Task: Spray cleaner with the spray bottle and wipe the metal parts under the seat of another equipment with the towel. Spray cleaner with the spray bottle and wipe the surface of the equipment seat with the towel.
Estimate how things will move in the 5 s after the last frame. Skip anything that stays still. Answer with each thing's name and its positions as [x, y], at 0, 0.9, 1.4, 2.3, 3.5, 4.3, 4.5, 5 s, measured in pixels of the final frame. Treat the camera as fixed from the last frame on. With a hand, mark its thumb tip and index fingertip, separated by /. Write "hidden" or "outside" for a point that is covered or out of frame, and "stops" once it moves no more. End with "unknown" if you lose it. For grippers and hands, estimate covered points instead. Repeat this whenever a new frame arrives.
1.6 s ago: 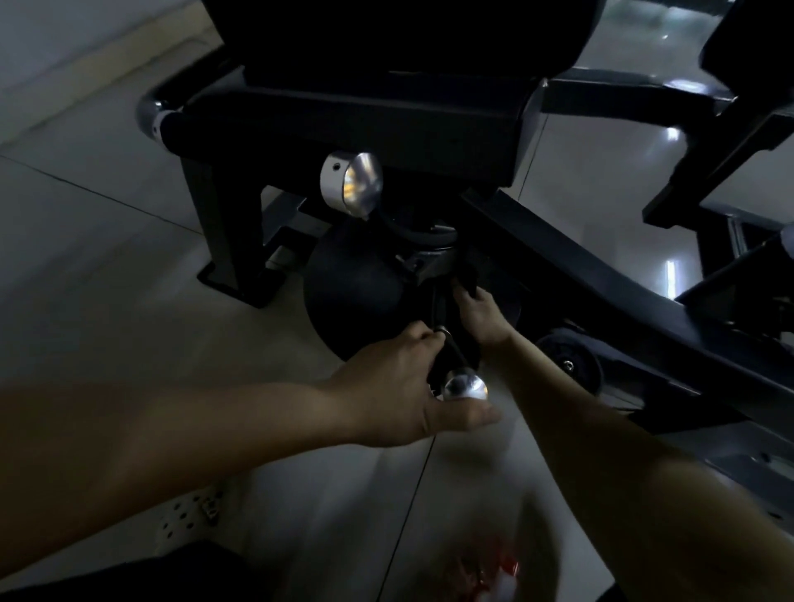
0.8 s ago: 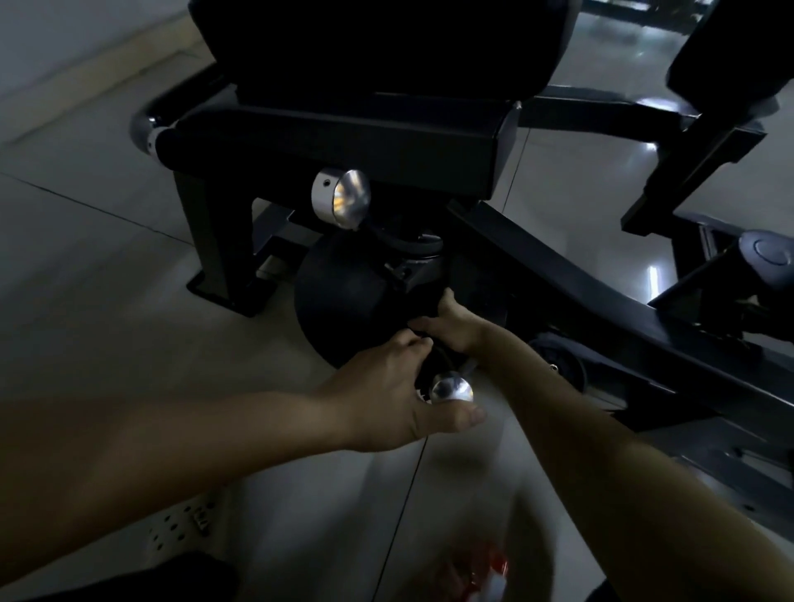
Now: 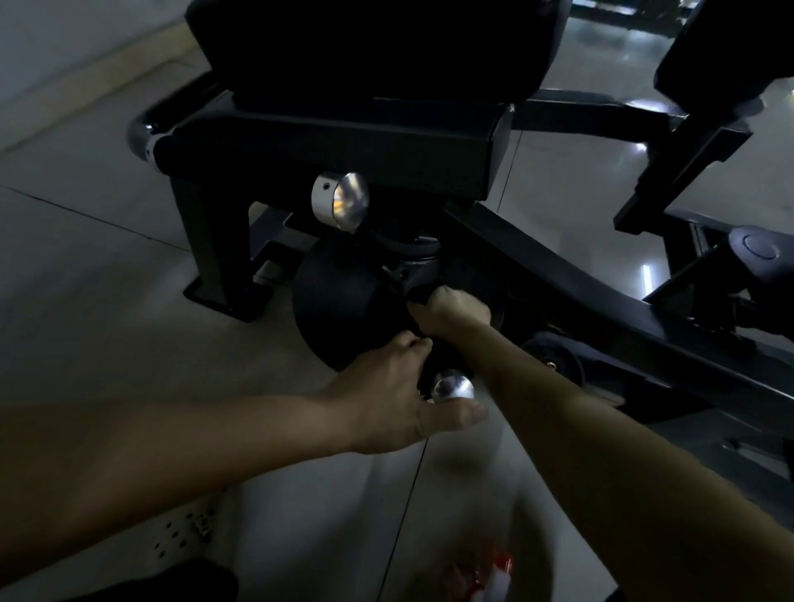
dark brown towel: [422, 295] [434, 323] [428, 292] [494, 459] [422, 574] hidden hidden outside
pink spray bottle with white and red trigger: [481, 577] [481, 577] [481, 577] [481, 577] [498, 597] hidden hidden outside
left hand: [484, 410]/[441, 355] [484, 412]/[439, 363] [480, 413]/[437, 367] [470, 507]/[512, 431] outside/[413, 569] unknown
right hand: [409, 303]/[426, 317] [412, 321]/[427, 342] [415, 283]/[422, 310] [515, 430]/[487, 453] [497, 564]/[526, 588] unknown

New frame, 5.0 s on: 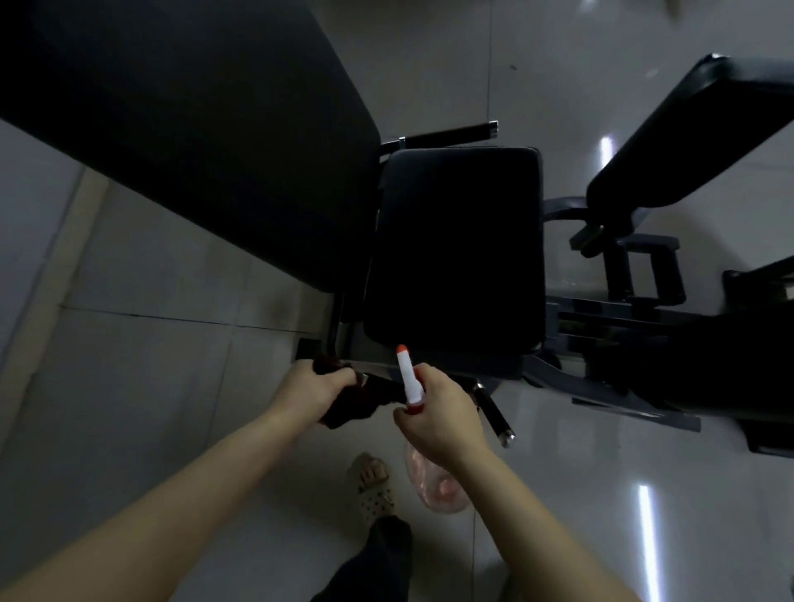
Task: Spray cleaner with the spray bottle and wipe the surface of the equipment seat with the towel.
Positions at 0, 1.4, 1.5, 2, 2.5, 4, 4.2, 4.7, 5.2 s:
dark brown towel: [347, 397] [379, 372] [380, 374] [388, 364] [441, 301] [456, 287] [481, 224] [477, 207] [478, 202]
pink spray bottle with white and red trigger: [432, 453] [452, 378] [448, 367] [551, 349] [587, 293] [641, 212] [650, 212] [648, 222] [637, 288]
left hand: [359, 374]/[355, 381] [394, 330]/[368, 325] [395, 331]/[366, 324] [400, 327]/[371, 335] [482, 306]/[430, 290] [502, 293]/[440, 292] [526, 228]/[479, 229] [522, 222]/[471, 209] [523, 218]/[469, 205]
right hand: [401, 405]/[410, 394] [427, 338]/[434, 331] [420, 328]/[429, 321] [515, 316]/[518, 306] [538, 273]/[541, 264] [594, 213]/[583, 197] [610, 207]/[589, 181] [614, 217]/[590, 188] [612, 275]/[596, 262]

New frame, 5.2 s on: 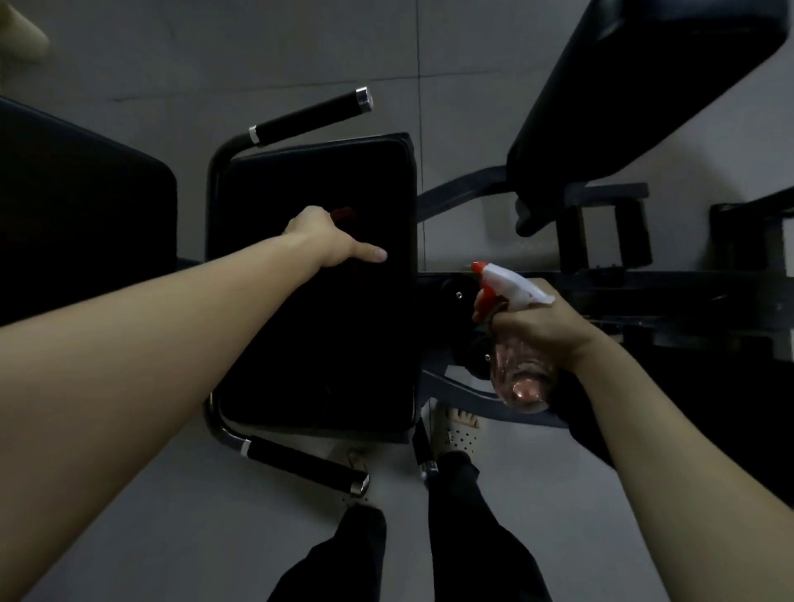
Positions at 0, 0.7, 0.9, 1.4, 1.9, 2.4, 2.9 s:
dark brown towel: [340, 226] [320, 319] stops
pink spray bottle with white and red trigger: [519, 354] [460, 535] [447, 559] outside [221, 575] [161, 508] [158, 513]
left hand: [387, 252]/[333, 229] [327, 369]/[311, 337] [330, 393]/[310, 346] [279, 557]/[295, 541] [215, 578]/[231, 488] [159, 444]/[178, 439] [168, 454]/[180, 419]
right hand: [499, 323]/[481, 305] [444, 487]/[438, 462] [432, 510]/[434, 504] [318, 561]/[336, 554] [183, 541]/[219, 495] [175, 520]/[207, 453] [196, 506]/[207, 474]

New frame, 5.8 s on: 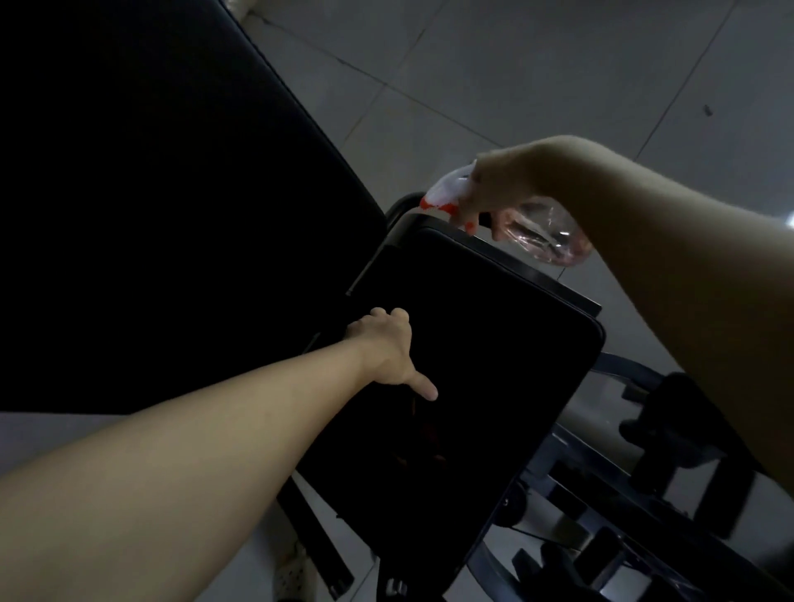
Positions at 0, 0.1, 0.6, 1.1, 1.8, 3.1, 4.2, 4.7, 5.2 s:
dark brown towel: [416, 428] [416, 428] [416, 428] [416, 428] [416, 428] [416, 428] [358, 418] [424, 465] [380, 448]
pink spray bottle with white and red trigger: [527, 223] [542, 246] [537, 491] outside outside outside stops
left hand: [436, 395]/[394, 332] [437, 394]/[394, 326] [426, 403]/[403, 365] outside outside [307, 534]/[309, 553] [309, 385]/[307, 371] [296, 376]/[318, 370] [290, 385]/[305, 380]
right hand: [456, 214]/[435, 206] [455, 203]/[441, 213] [520, 457]/[540, 430] outside outside [353, 575]/[368, 539] [310, 413]/[325, 391] [397, 473]/[413, 471] [359, 482]/[368, 460]

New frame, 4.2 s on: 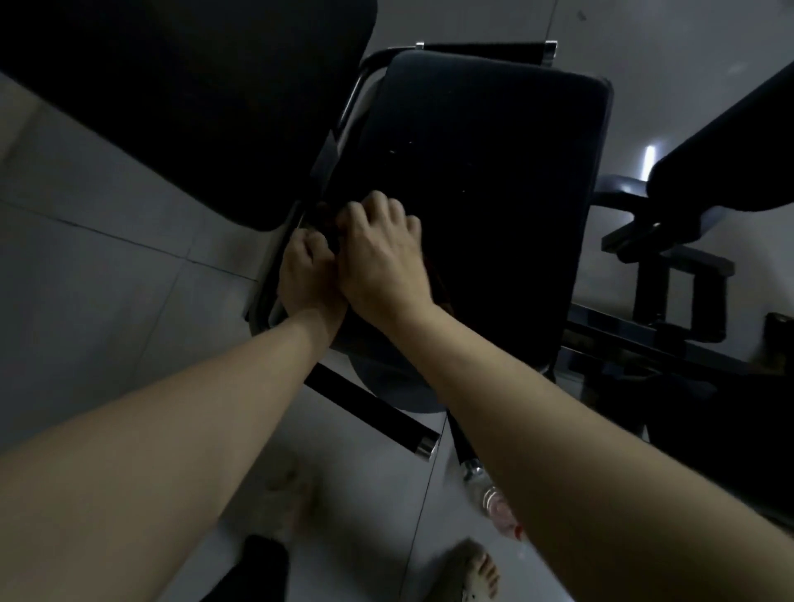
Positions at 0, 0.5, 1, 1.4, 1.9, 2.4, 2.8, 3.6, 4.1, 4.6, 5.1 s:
dark brown towel: [391, 267] [483, 274] [429, 275] [398, 259] [496, 281] [549, 97] [483, 270] [459, 251] [471, 81] [443, 129] [404, 210]
left hand: [324, 250]/[314, 245] [311, 223]/[329, 234] [306, 237]/[317, 247] [328, 254]/[314, 249] [434, 259]/[418, 265] [431, 262]/[420, 265] [424, 256]/[411, 256] [419, 259]/[410, 256] [424, 256]/[414, 255] [422, 260]/[414, 259] [422, 273]/[412, 264]
right hand: [344, 244]/[352, 225] [464, 268]/[480, 263] [426, 291]/[428, 265] [342, 231]/[354, 210] [502, 284]/[511, 274] [562, 78]/[567, 64] [486, 276]/[489, 257] [463, 265]/[453, 246] [462, 73]/[469, 41] [444, 115]/[446, 98] [429, 217]/[422, 209]

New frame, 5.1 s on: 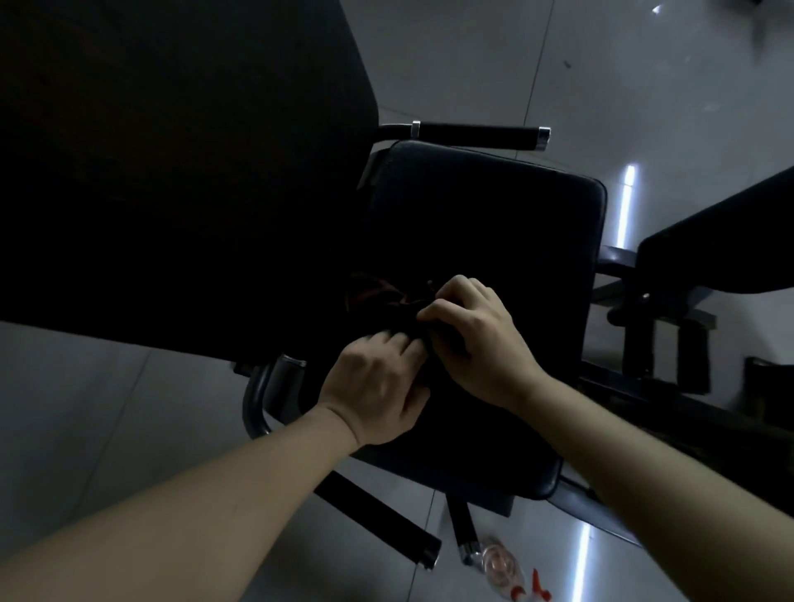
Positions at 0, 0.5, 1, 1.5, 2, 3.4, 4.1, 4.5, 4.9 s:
dark brown towel: [403, 308] [415, 180] [401, 165] [450, 301] [437, 304] [581, 223] [546, 281] [521, 308] [493, 272]
left hand: [422, 381]/[411, 365] [425, 366]/[414, 363] [424, 365]/[413, 365] [422, 372]/[413, 365] [421, 380]/[411, 362] [416, 365]/[404, 364] [418, 366]/[406, 366] [426, 368]/[410, 370] [525, 288]/[493, 242]
right hand: [429, 327]/[422, 314] [406, 178]/[407, 161] [386, 146]/[396, 132] [463, 298]/[471, 278] [442, 340]/[448, 320] [559, 264]/[575, 250] [523, 309]/[534, 291] [576, 327]/[579, 293] [596, 312]/[574, 318]

